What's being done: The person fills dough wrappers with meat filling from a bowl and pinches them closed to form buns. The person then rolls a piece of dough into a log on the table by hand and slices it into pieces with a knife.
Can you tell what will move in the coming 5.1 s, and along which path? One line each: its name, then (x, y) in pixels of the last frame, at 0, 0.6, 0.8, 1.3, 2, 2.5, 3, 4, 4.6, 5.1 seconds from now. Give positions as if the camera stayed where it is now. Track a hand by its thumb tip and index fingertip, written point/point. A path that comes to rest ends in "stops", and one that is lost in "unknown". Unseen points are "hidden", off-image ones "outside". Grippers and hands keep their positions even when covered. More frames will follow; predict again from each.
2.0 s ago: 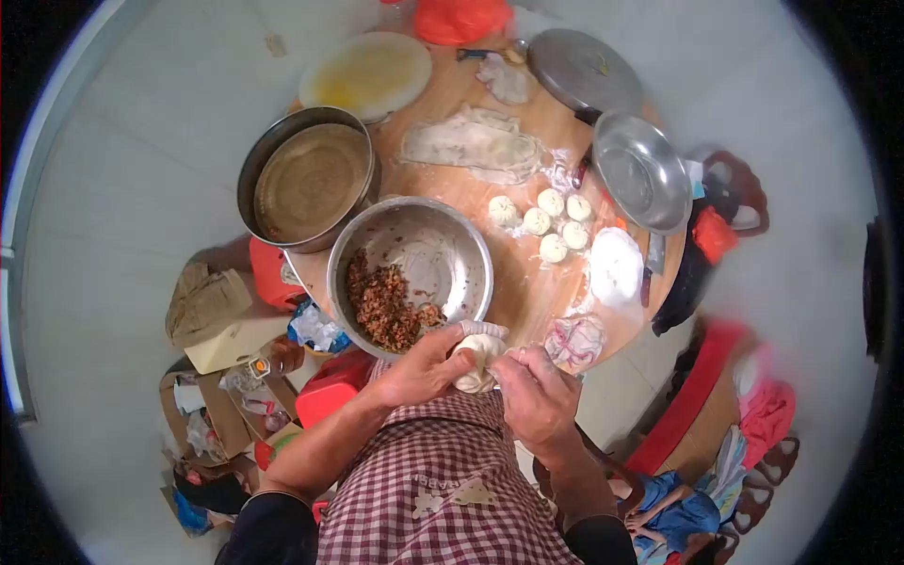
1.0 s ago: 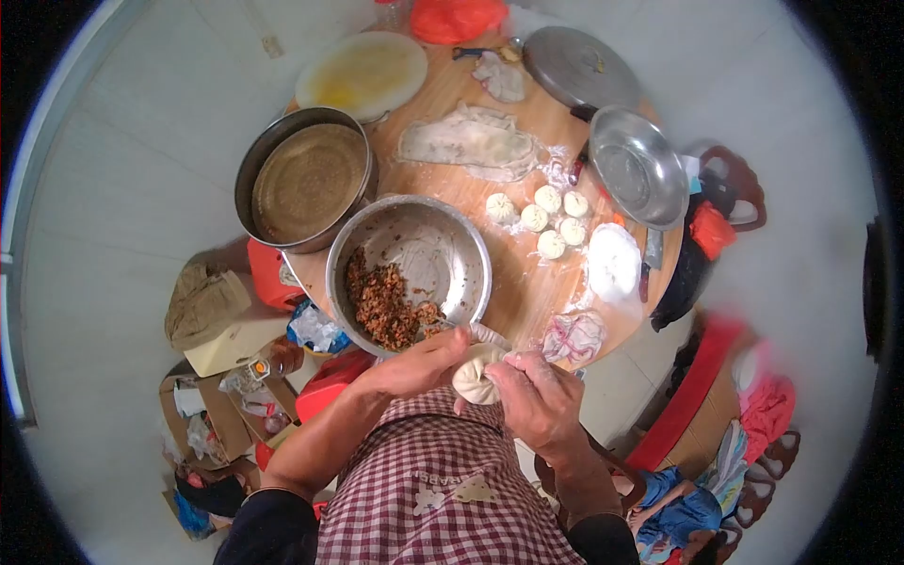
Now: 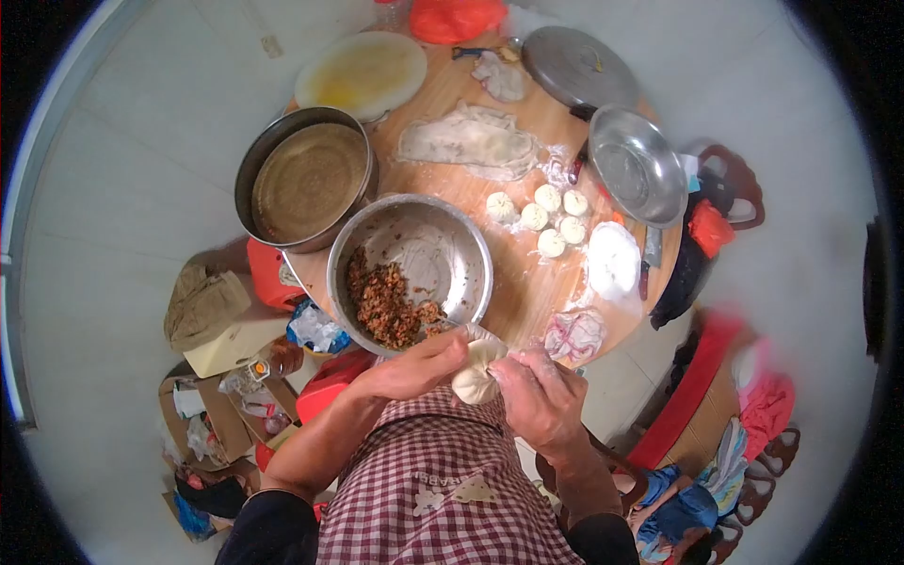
pleated white bun: (477, 374) (470, 378) (471, 384) (483, 368) (481, 389) (485, 398) (496, 364) (506, 355) (523, 360) (543, 353)
left hand: (467, 342)/(488, 356) (473, 331)/(498, 355) (478, 336)/(495, 363) (471, 361)/(501, 342) (469, 335)/(495, 350) (491, 349)/(512, 365) (459, 286)/(525, 303) (460, 288)/(523, 299) (496, 295)/(549, 315) (526, 300)/(558, 317)
right hand: (504, 374)/(504, 365) (503, 379)/(499, 366) (502, 383)/(500, 373) (511, 377)/(509, 367) (517, 398)/(507, 377) (511, 409)/(507, 378) (473, 401)/(508, 324) (470, 390)/(517, 308) (493, 385)/(528, 324) (511, 386)/(562, 320)

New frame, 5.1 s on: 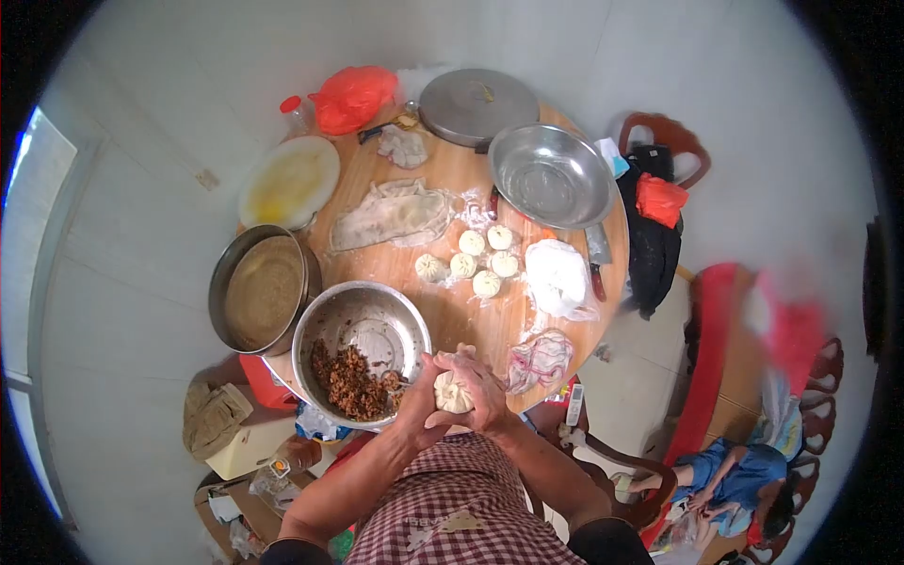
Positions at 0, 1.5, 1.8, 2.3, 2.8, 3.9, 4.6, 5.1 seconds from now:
pleated white bun: (453, 391) (436, 364) (424, 341) (465, 212) (461, 212) (474, 211) stops
round dough wrapper: hidden hidden (326, 287) (326, 287) (326, 287) (324, 300) (428, 291) (507, 309)
left hand: (421, 349)/(468, 354) (387, 335)/(435, 335) (381, 308)/(422, 306) (337, 288)/(379, 286) (296, 301)/(331, 296) (290, 390)/(296, 388) (292, 374)/(298, 376) (305, 363)/(293, 350)
right hand: (428, 428)/(453, 358) (407, 395)/(439, 315) (415, 358)/(414, 301) (449, 217)/(466, 185) (465, 215)/(454, 180) (332, 302)/(339, 290) (437, 296)/(436, 290) (511, 313)/(510, 310)

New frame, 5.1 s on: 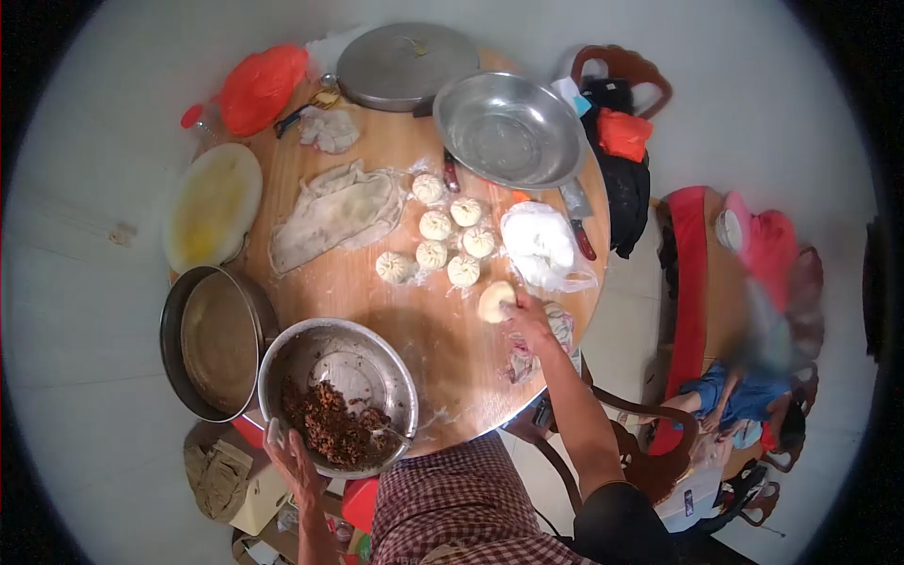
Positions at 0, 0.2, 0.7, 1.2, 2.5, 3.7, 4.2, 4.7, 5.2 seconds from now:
round dough wrapper: (496, 301) (505, 278) (510, 309) (500, 266) (452, 332) (438, 415) (457, 369) stops
left hand: (290, 434)/(272, 421) (318, 429)/(301, 415) (341, 423)/(321, 411) (335, 431)/(314, 419) (324, 435)/(306, 422) (340, 446)/(323, 434) (374, 451)/(355, 432) (476, 415)/(468, 393) (473, 408)/(464, 394)
right hand: (500, 303)/(497, 298) (511, 282)/(509, 287) (512, 317)/(525, 323) (511, 258)/(520, 260) (460, 344)/(472, 349) (440, 417)/(449, 407) (481, 338)/(487, 317) (442, 314)/(440, 291) (456, 309)/(456, 284)

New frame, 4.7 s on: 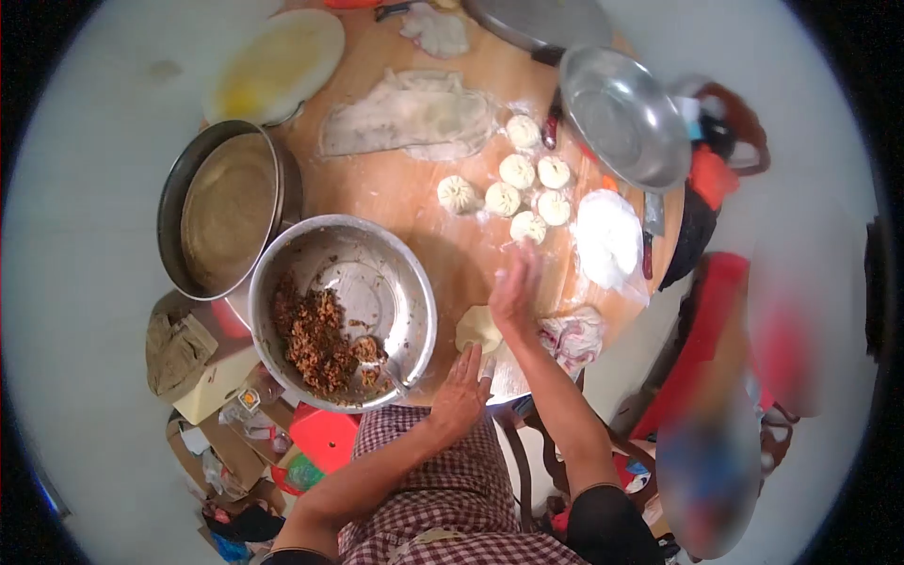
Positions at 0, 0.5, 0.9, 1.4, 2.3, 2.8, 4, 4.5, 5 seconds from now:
round dough wrapper: (479, 329) (481, 329) (481, 328) (484, 330) (470, 347) (487, 336) (478, 323) stops
left hand: (486, 388)/(487, 361) (484, 378)/(480, 360) (474, 360)/(469, 341) (477, 358)/(478, 334) (475, 377)/(466, 350) (488, 370)/(479, 338) (482, 387)/(471, 368) (488, 363)/(491, 333) (485, 355)/(481, 331)
right hand: (493, 266)/(505, 241) (514, 268)/(527, 242) (528, 287)/(549, 266) (511, 329)/(529, 322) (484, 344)/(499, 340) (524, 276)/(543, 262) (494, 315)/(501, 308) (499, 269)/(512, 244) (508, 280)/(526, 255)

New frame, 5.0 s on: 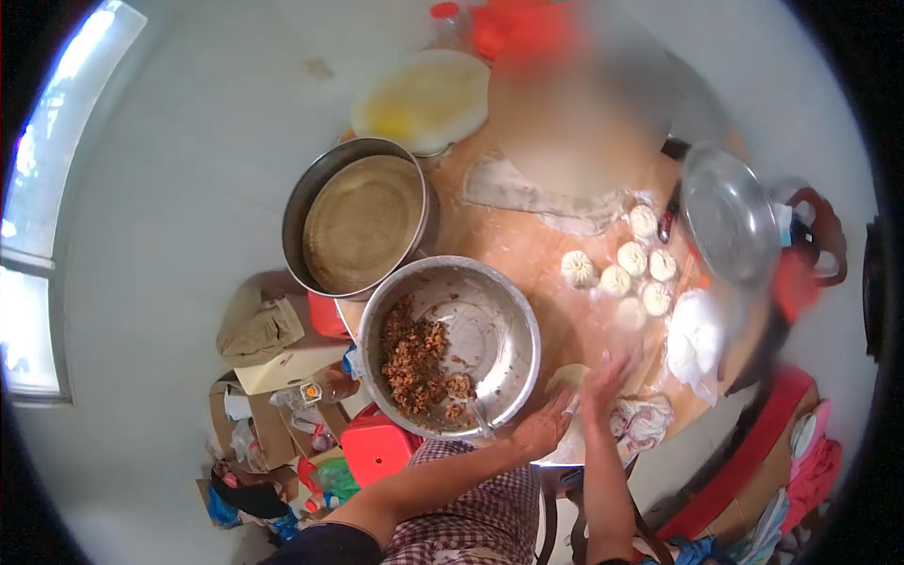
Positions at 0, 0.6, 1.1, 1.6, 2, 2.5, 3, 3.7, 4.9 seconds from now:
round dough wrapper: (569, 386) (571, 388) (587, 387) (588, 386) (594, 388) (589, 386) (581, 387) (580, 386) (534, 449)
left hand: (566, 418)/(568, 396) (557, 417)/(565, 391) (555, 433)/(562, 411) (572, 410)/(580, 387) (578, 398)/(581, 373) (567, 430)/(575, 401) (573, 437)/(582, 408) (565, 447)/(575, 429) (529, 447)/(549, 423)
right hand: (605, 356)/(626, 337) (583, 395)/(595, 393) (616, 365)/(620, 356) (634, 355)/(657, 341) (640, 364)/(666, 353) (634, 376)/(656, 359) (605, 330)/(617, 309) (612, 338)/(633, 326) (567, 437)/(561, 424)

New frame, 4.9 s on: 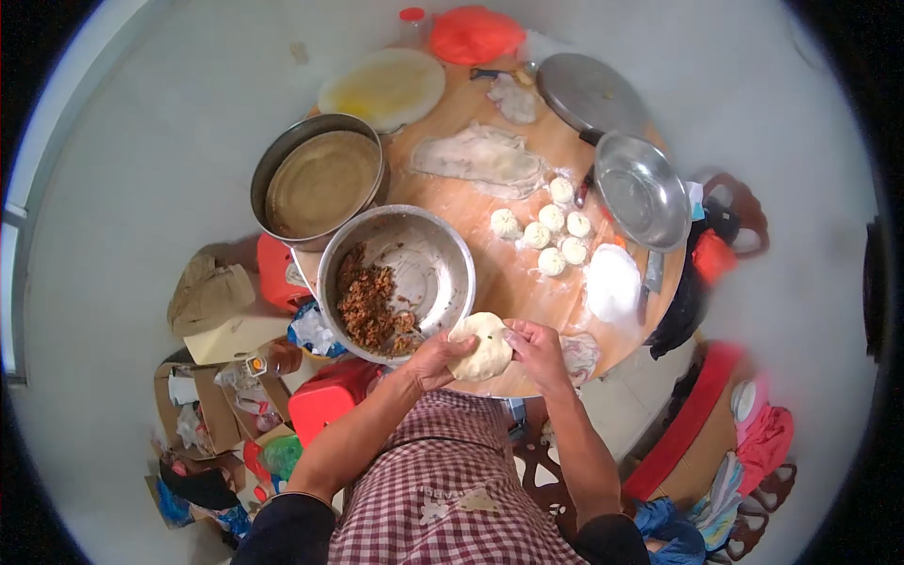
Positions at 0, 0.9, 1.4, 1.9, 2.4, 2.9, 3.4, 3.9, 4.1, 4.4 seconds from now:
round dough wrapper: (479, 346) (292, 319) (333, 343) (334, 344) (335, 343) (336, 343) (335, 343) (335, 341) (335, 340) (331, 330)
metal spoon: (422, 336) (412, 334) (404, 265) (408, 327) (423, 305) (408, 343) (430, 312) (415, 342) (416, 341) (413, 325)
left hand: (475, 336)/(489, 323) (274, 312)/(293, 302) (315, 336)/(330, 324) (312, 336)/(327, 326) (311, 336)/(328, 325) (312, 336)/(327, 325) (312, 336)/(328, 325) (313, 333)/(325, 322) (315, 334)/(326, 321) (308, 324)/(329, 312)
right hand: (506, 333)/(499, 326) (416, 333)/(434, 328) (408, 272)/(412, 275) (404, 320)/(403, 311) (426, 320)/(430, 315) (414, 359)/(411, 347) (438, 315)/(438, 312) (420, 345)/(423, 341) (425, 336)/(421, 338) (427, 327)/(420, 325)

